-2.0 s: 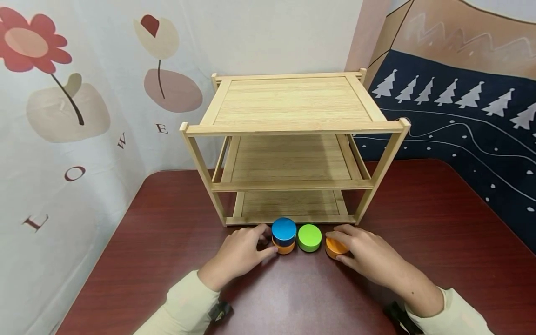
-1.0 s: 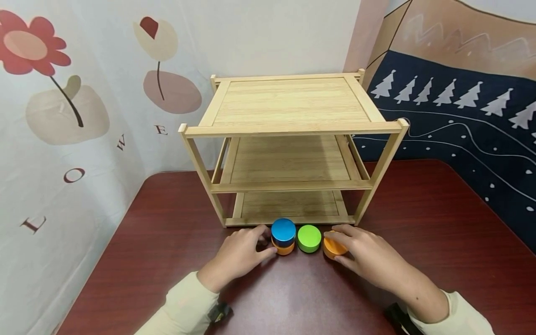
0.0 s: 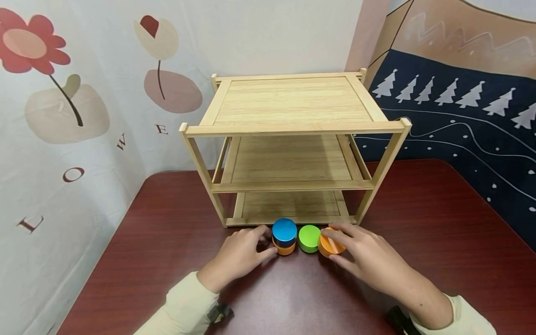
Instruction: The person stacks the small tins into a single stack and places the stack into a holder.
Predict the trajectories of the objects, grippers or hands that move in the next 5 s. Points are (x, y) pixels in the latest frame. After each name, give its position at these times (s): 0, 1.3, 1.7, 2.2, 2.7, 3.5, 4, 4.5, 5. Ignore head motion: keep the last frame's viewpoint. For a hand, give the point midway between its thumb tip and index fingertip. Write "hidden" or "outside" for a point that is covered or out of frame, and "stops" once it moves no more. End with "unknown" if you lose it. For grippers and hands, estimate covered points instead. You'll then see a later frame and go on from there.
orange round tin: (332, 242) (318, 233) (316, 231) (311, 229) (306, 228) (297, 225) (292, 224) (288, 223) (286, 223)
right hand: (318, 245) (306, 238) (304, 235) (297, 233) (291, 232) (283, 230) (278, 230) (275, 230) (274, 229)

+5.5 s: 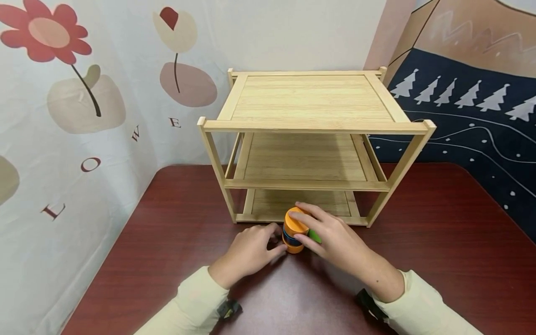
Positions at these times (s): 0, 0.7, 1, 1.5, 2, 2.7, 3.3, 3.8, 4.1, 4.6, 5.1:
right hand: (285, 227) (285, 227) (287, 225) (290, 224) (292, 223) (303, 221) (305, 220) (307, 222) (306, 225) (306, 231) (306, 234)

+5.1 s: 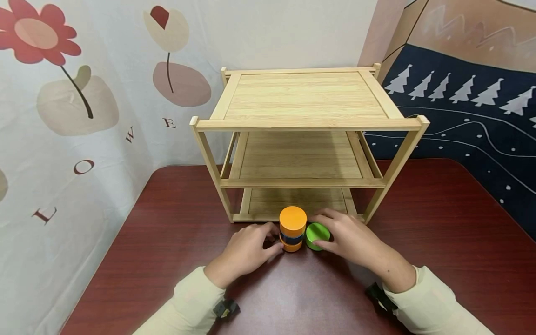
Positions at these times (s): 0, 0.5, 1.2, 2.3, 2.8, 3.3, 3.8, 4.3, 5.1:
green round tin: (317, 236) (317, 236) (317, 236) (317, 237) (316, 236) (318, 235) (322, 231) (324, 226) (323, 218)
right hand: (303, 233) (304, 236) (305, 238) (305, 241) (305, 241) (307, 240) (310, 235) (311, 229) (310, 220)

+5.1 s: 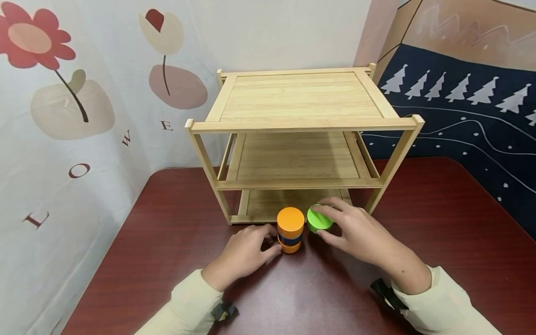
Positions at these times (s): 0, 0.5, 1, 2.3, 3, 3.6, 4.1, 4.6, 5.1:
green round tin: (320, 219) (320, 212) (320, 211) (317, 210) (312, 213) (309, 213) (305, 212) (300, 209) (294, 211)
right hand: (307, 222) (310, 215) (309, 214) (304, 213) (300, 217) (298, 218) (293, 216) (288, 215) (282, 216)

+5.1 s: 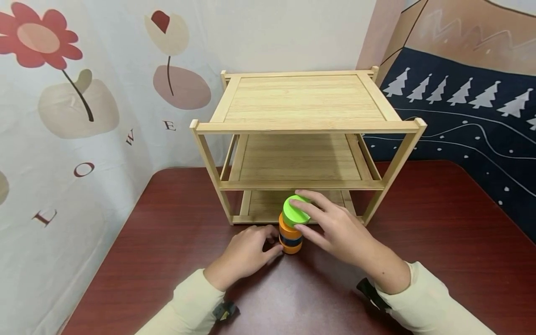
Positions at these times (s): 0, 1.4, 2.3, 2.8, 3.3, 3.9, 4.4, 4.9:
right hand: (284, 216) (282, 219) (294, 213) (305, 213) (307, 213) (304, 216) (302, 221) (299, 229)

